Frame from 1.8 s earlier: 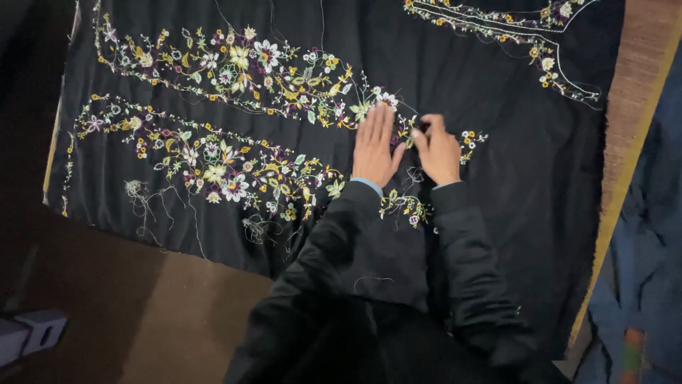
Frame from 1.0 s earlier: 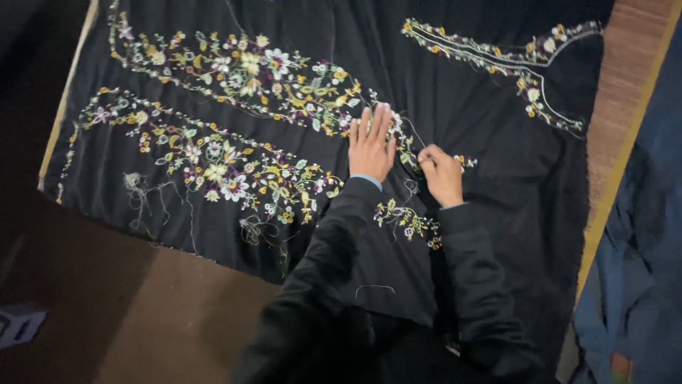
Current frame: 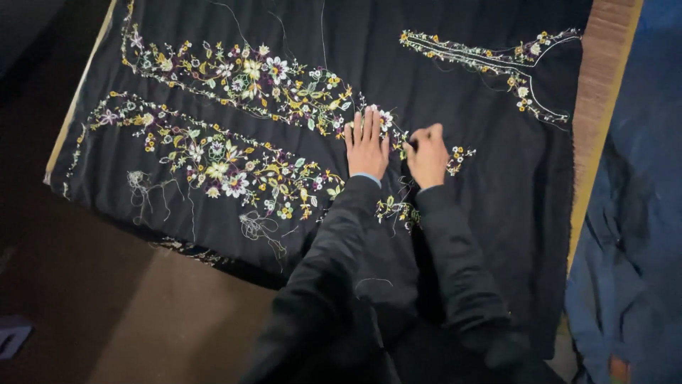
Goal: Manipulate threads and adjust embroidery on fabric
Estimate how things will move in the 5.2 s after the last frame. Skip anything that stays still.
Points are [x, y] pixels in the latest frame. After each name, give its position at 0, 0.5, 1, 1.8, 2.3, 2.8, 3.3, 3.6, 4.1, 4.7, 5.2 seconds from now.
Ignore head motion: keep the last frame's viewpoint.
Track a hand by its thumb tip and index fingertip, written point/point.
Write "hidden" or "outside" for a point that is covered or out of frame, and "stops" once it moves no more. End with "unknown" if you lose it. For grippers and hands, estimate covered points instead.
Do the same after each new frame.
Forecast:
black fabric with floral embroidery: [355, 126] [352, 124] [351, 125] [351, 122] [342, 122] [335, 119] [334, 118] [340, 118] stops
left hand: [388, 134]/[377, 109] [386, 134]/[374, 108] [385, 135]/[373, 109] [384, 134]/[371, 109] [348, 134]/[336, 113] [355, 137]/[345, 119] [356, 136]/[346, 113] [358, 137]/[348, 113] [355, 135]/[346, 111] [354, 134]/[344, 111] [331, 129]/[331, 114]
right hand: [404, 142]/[412, 138] [435, 169]/[428, 178] [414, 158]/[410, 151] [387, 118]/[386, 121] [371, 120]/[379, 106] [375, 107]/[375, 111] [357, 119]/[365, 111] [370, 112]/[375, 118] [368, 110]/[366, 113] [403, 109]/[407, 105] [367, 127]/[372, 125]

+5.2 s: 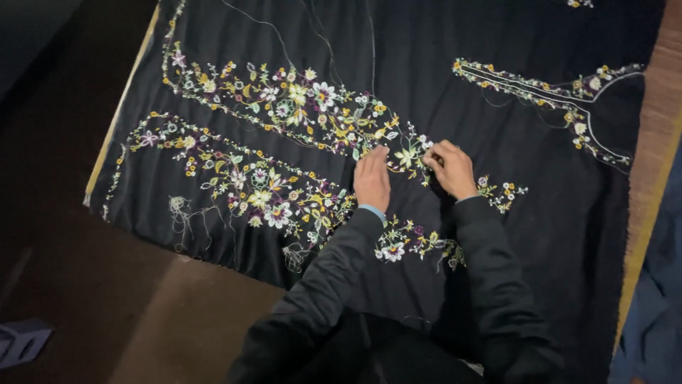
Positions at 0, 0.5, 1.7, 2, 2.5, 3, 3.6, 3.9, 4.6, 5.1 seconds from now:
left hand: [385, 162]/[386, 146] [379, 129]/[380, 109] [376, 121]/[374, 100] [375, 120]/[373, 99] [374, 120]/[371, 98] [373, 120]/[372, 98] [375, 121]/[372, 100] [377, 121]/[367, 97] [347, 117]/[348, 100] [364, 119]/[364, 106]
right hand: [422, 160]/[427, 158] [400, 133]/[404, 135] [425, 183]/[416, 192] [398, 145]/[407, 137] [397, 138]/[405, 137] [404, 138]/[399, 143] [395, 153]/[400, 163] [401, 132]/[396, 145] [390, 147]/[396, 134] [379, 140]/[378, 143]

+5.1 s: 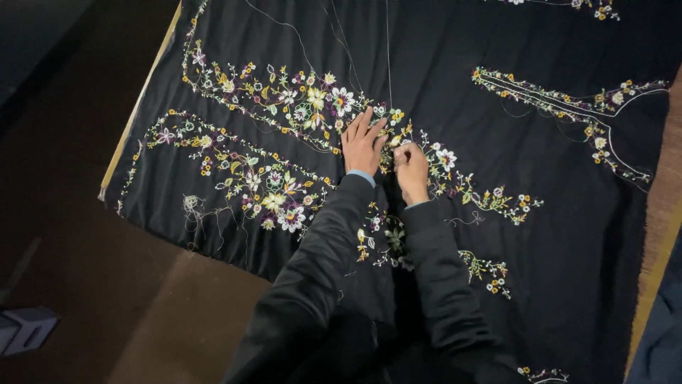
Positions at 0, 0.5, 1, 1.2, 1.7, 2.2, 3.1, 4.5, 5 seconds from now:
left hand: [385, 131]/[386, 118] [382, 130]/[382, 111] [373, 127]/[372, 108] [363, 129]/[360, 111] [346, 133]/[349, 111] [341, 130]/[343, 110] [347, 131]/[350, 119] [343, 141]/[351, 116] [340, 141]/[348, 114]
right hand: [398, 151]/[396, 154] [394, 160]/[392, 159] [390, 196]/[382, 210] [396, 207]/[390, 213] [368, 145]/[372, 147] [371, 151]/[362, 150] [378, 158]/[381, 157] [412, 174]/[410, 179] [382, 156]/[383, 143]

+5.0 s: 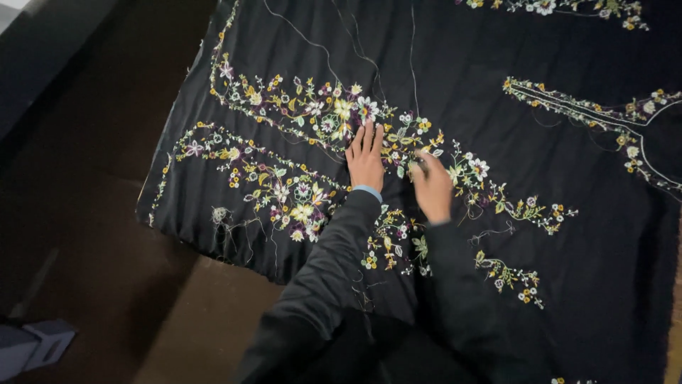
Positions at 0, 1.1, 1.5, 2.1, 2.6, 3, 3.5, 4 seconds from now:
left hand: [370, 151]/[381, 124] [384, 123]/[383, 98] [384, 125]/[382, 100] [383, 124]/[381, 100] [384, 122]/[376, 99] [385, 124]/[374, 98] stops
right hand: [415, 166]/[416, 152] [406, 135]/[397, 144] [423, 127]/[423, 121] [426, 105]/[422, 111] [408, 116]/[409, 112] [386, 92]/[386, 93] [402, 111]/[406, 104] [383, 93]/[384, 96]

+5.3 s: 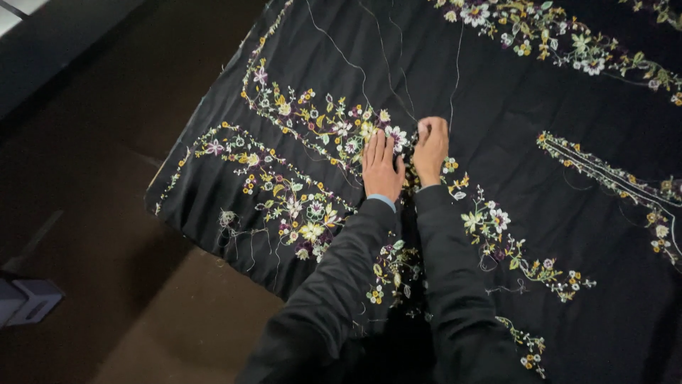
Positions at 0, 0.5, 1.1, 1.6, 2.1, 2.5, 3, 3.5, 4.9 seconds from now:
left hand: [400, 154]/[391, 136] [397, 154]/[387, 135] [363, 162]/[378, 157] [374, 164]/[378, 149] [378, 164]/[380, 148] [377, 163]/[377, 148] [377, 160]/[377, 147] [381, 168]/[389, 146] [382, 166]/[386, 144]
right hand: [424, 123]/[423, 125] [432, 138]/[435, 136] [413, 160]/[413, 164] [398, 166]/[398, 172] [396, 170]/[396, 167] [397, 169]/[396, 170] [388, 171]/[399, 169] [402, 167]/[402, 164] [401, 177]/[399, 172]

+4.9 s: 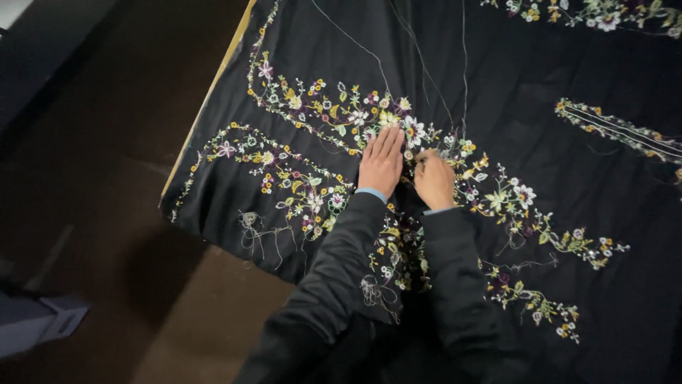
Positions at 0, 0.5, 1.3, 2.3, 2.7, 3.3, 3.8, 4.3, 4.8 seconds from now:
left hand: [401, 152]/[405, 128] [400, 148]/[401, 125] [395, 154]/[395, 132] [408, 146]/[402, 143] [413, 138]/[410, 138] [412, 138]/[406, 140] [415, 148]/[412, 140] [408, 136]/[410, 118] [415, 125]/[415, 125]
right hand: [421, 161]/[418, 156] [417, 162]/[411, 164] [423, 187]/[415, 196] [400, 159]/[421, 142] [404, 158]/[421, 139] [419, 158]/[423, 140] [417, 152]/[423, 141] stops

